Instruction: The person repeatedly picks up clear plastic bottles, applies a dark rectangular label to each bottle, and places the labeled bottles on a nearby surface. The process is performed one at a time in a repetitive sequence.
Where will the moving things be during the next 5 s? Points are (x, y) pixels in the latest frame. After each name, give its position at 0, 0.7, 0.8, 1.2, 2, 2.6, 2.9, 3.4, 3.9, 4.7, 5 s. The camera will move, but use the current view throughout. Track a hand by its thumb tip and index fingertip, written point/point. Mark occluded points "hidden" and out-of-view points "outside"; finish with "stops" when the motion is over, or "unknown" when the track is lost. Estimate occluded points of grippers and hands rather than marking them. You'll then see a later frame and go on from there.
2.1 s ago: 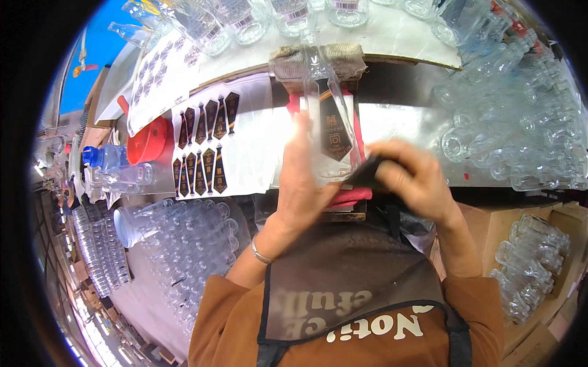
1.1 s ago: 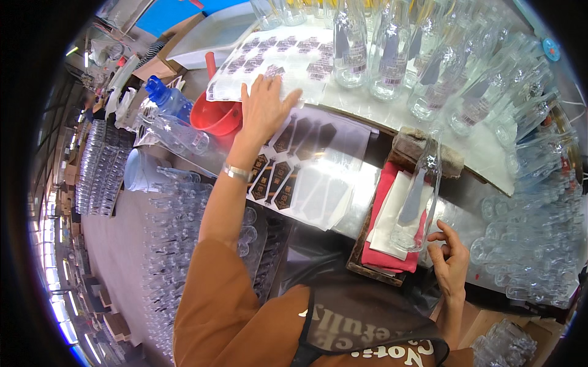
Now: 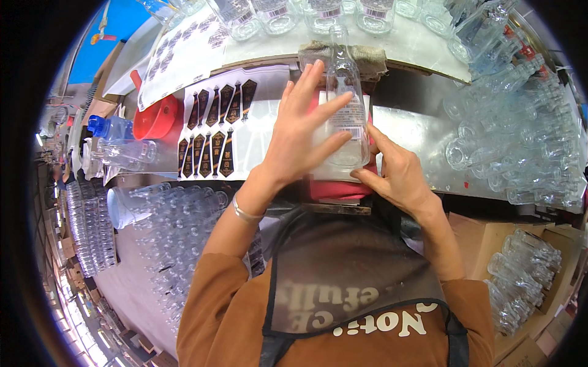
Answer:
clear bottle: (345, 106) (346, 110) (346, 111) (346, 111) (349, 109) (353, 107) (353, 108) (341, 112) (347, 107) (449, 22) outside
black squeegee card: (384, 170) (385, 170) (386, 170) (385, 171) (369, 76) (346, 51) (370, 55) (376, 148) (377, 46) (495, 58) (455, 10)
clear barcode label: (346, 115) (346, 115) (346, 115) (346, 115) (354, 118) (369, 115) (358, 120) (339, 124) (346, 122) (433, 51) (420, 17)
left hand: (342, 133)/(350, 98) (342, 132)/(343, 96) (343, 132)/(344, 95) (343, 134)/(343, 96) (344, 164)/(320, 99) (352, 166)/(293, 104) (345, 169)/(292, 109) (332, 168)/(292, 110) (341, 164)/(300, 102) (347, 144)/(332, 93) (344, 147)/(334, 104)
right hand: (359, 171)/(367, 123) (357, 129)/(363, 101) (357, 129)/(364, 103) (358, 131)/(364, 103) (378, 85)/(366, 64) (352, 69)/(346, 58) (378, 62)/(375, 50) (375, 163)/(373, 145) (383, 41)/(378, 24) outside outside

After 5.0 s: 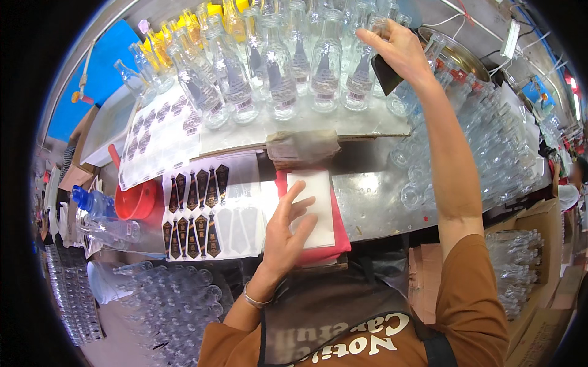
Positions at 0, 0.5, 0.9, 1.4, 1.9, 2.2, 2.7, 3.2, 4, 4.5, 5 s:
clear bottle: (362, 72) (352, 95) stops
clear bottle: (409, 84) (414, 91) (321, 178) (310, 185) stops
black squeegee card: (387, 73) (436, 101) (360, 158) (345, 246) (349, 245) (372, 236) (382, 234) (370, 232) (353, 235) stops
black tie-shaped label: (212, 237) (212, 237) (212, 237) (212, 237) (212, 237) (212, 237) (215, 240) (313, 186) (313, 192) stops
left hand: (313, 218)/(298, 183) (324, 222)/(315, 188) (333, 202)/(299, 158) (314, 210)/(289, 177) (316, 214)/(293, 181) (237, 238)/(214, 224) (217, 256)/(214, 252) (321, 214)/(317, 209) (315, 196)/(303, 160) (315, 218)/(289, 183) (311, 210)/(291, 183)
right hand: (359, 35)/(377, 38) (421, 54)/(435, 49) (321, 108)/(330, 97) (327, 216)/(326, 191) (336, 210)/(329, 194) (359, 200)/(350, 189) (371, 197)/(363, 192) (356, 198)/(348, 193) (322, 202)/(322, 176) (331, 203)/(324, 185) (326, 206)/(323, 183)

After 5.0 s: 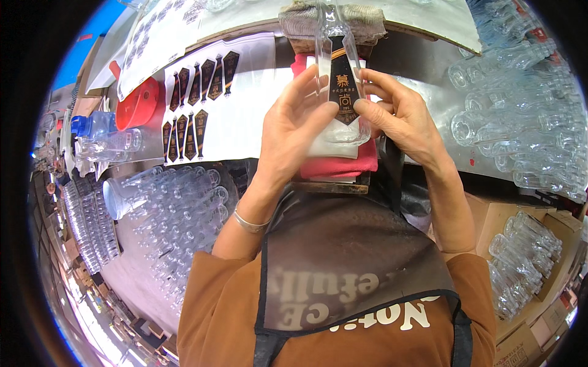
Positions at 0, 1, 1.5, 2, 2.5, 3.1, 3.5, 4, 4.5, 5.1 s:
black squeegee card: (388, 158) (401, 96) (366, 25) (385, 25) (382, 91) (383, 100) (387, 47) (337, 49) (333, 133) (344, 63)
left hand: (336, 108)/(314, 70) (336, 79)/(334, 37) (341, 81)/(306, 21) (315, 36)/(322, 47) (322, 32)/(337, 53) (335, 22)/(327, 62) (338, 79)/(307, 53) (344, 148)/(310, 76) (335, 146)/(304, 78) (337, 147)/(298, 75)
right hand: (357, 106)/(359, 78) (421, 72)/(404, 70) (370, 17)/outside (397, 1)/outside (339, 33)/(351, 60) (341, 43)/(352, 66) (388, 29)/(377, 18) (353, 64)/(332, 51) (349, 131)/(330, 118) (356, 176)/(345, 171)

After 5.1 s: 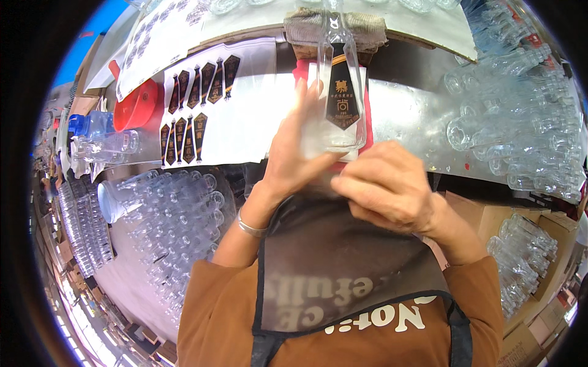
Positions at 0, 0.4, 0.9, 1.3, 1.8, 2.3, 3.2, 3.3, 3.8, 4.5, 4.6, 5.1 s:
clear bottle: (340, 84) (344, 80) (333, 85) (339, 82) (337, 88) (347, 80) (355, 81) (355, 81) (345, 83) (342, 78) (345, 74) (338, 79)
black squeegee card: (349, 69) (355, 29) (339, 140) (351, 26) (355, 45) (395, 148) (414, 171) (413, 172) (383, 163) hidden hidden hidden
clear barcode label: hidden hidden hidden hidden hidden hidden (150, 48) (147, 50) (150, 67) (267, 34) (340, 52) (341, 87)
left hand: (338, 152)/(301, 80) (343, 152)/(314, 83) (337, 155)/(308, 89) (344, 160)/(299, 76) (343, 154)/(299, 76) (354, 154)/(308, 62) (191, 62)/(165, 46) (184, 61)/(159, 45) (164, 73)/(162, 67) (281, 94)/(269, 47) (340, 128)/(340, 64) (335, 104)/(341, 63)
right hand: (358, 180)/(349, 174) (360, 24)/(360, 9) (353, 146)/(337, 129) (354, 16)/(353, 0) (360, 52)/(357, 36) (392, 100)/(365, 113) (399, 123)/(400, 104) (396, 124)/(397, 104) (366, 146)/(376, 96) (362, 146)/(369, 98) stops

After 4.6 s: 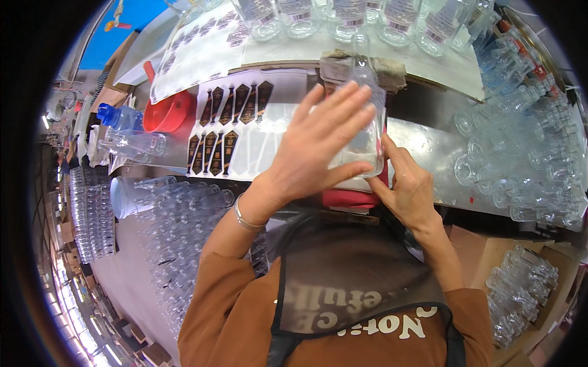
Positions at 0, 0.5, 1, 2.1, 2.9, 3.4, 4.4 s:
clear bottle: (366, 112) (359, 116) (360, 118) (361, 117) (364, 119) (364, 116) (352, 120)
black squeegee card: hidden hidden (397, 188) (422, 136) (358, 118) (372, 77) hidden
clear barcode label: (366, 96) (363, 125) (363, 128) (366, 130) (365, 129) (365, 129) hidden
left hand: (359, 161)/(364, 106) (356, 139)/(364, 104) (359, 141)/(361, 103) (360, 142)/(366, 106) (364, 179)/(321, 108) (353, 178)/(320, 115) (357, 180)/(314, 115)
right hand: (373, 178)/(384, 134) (376, 178)/(386, 134) (371, 143)/(372, 120) (432, 111)/(416, 109) (361, 165)/(347, 149) (376, 108)/(375, 95) (359, 148)/(354, 138)

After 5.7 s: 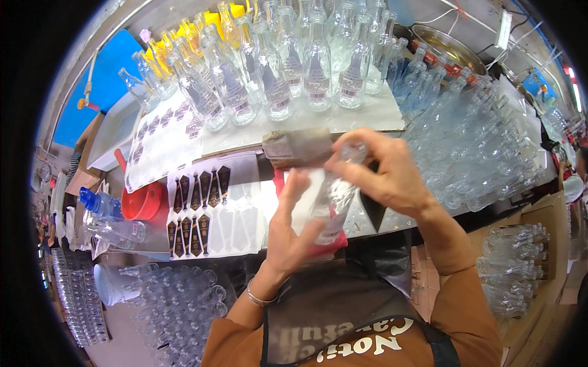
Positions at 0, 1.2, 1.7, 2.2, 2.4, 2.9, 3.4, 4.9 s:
clear bottle: (336, 195) (386, 77) (413, 67) (386, 81) (386, 66) (346, 77) stops
clear bottle: hidden hidden (387, 165) (302, 189) (302, 188) (302, 183) (304, 181) (316, 184)
black squeegee card: (373, 204) (433, 47) (491, 93) (419, 68) (414, 54) (429, 64) (349, 242) (360, 247)
clear barcode label: (329, 217) (379, 100) (401, 86) (381, 98) (382, 83) (342, 90) (342, 90) hidden
left hand: (318, 219)/(292, 170) (317, 218)/(311, 187) (345, 211)/(318, 135) (306, 201)/(278, 170) (306, 200)/(279, 169) (305, 195)/(279, 166) (312, 236)/(291, 194) (319, 236)/(290, 195)
right hand: (339, 160)/(337, 145) (405, 24)/(412, 30) (380, 5)/(411, 31) (389, 35)/(396, 31) (385, 28)/(391, 27) (381, 23)/(389, 11) (324, 207)/(320, 185) (344, 208)/(337, 191)

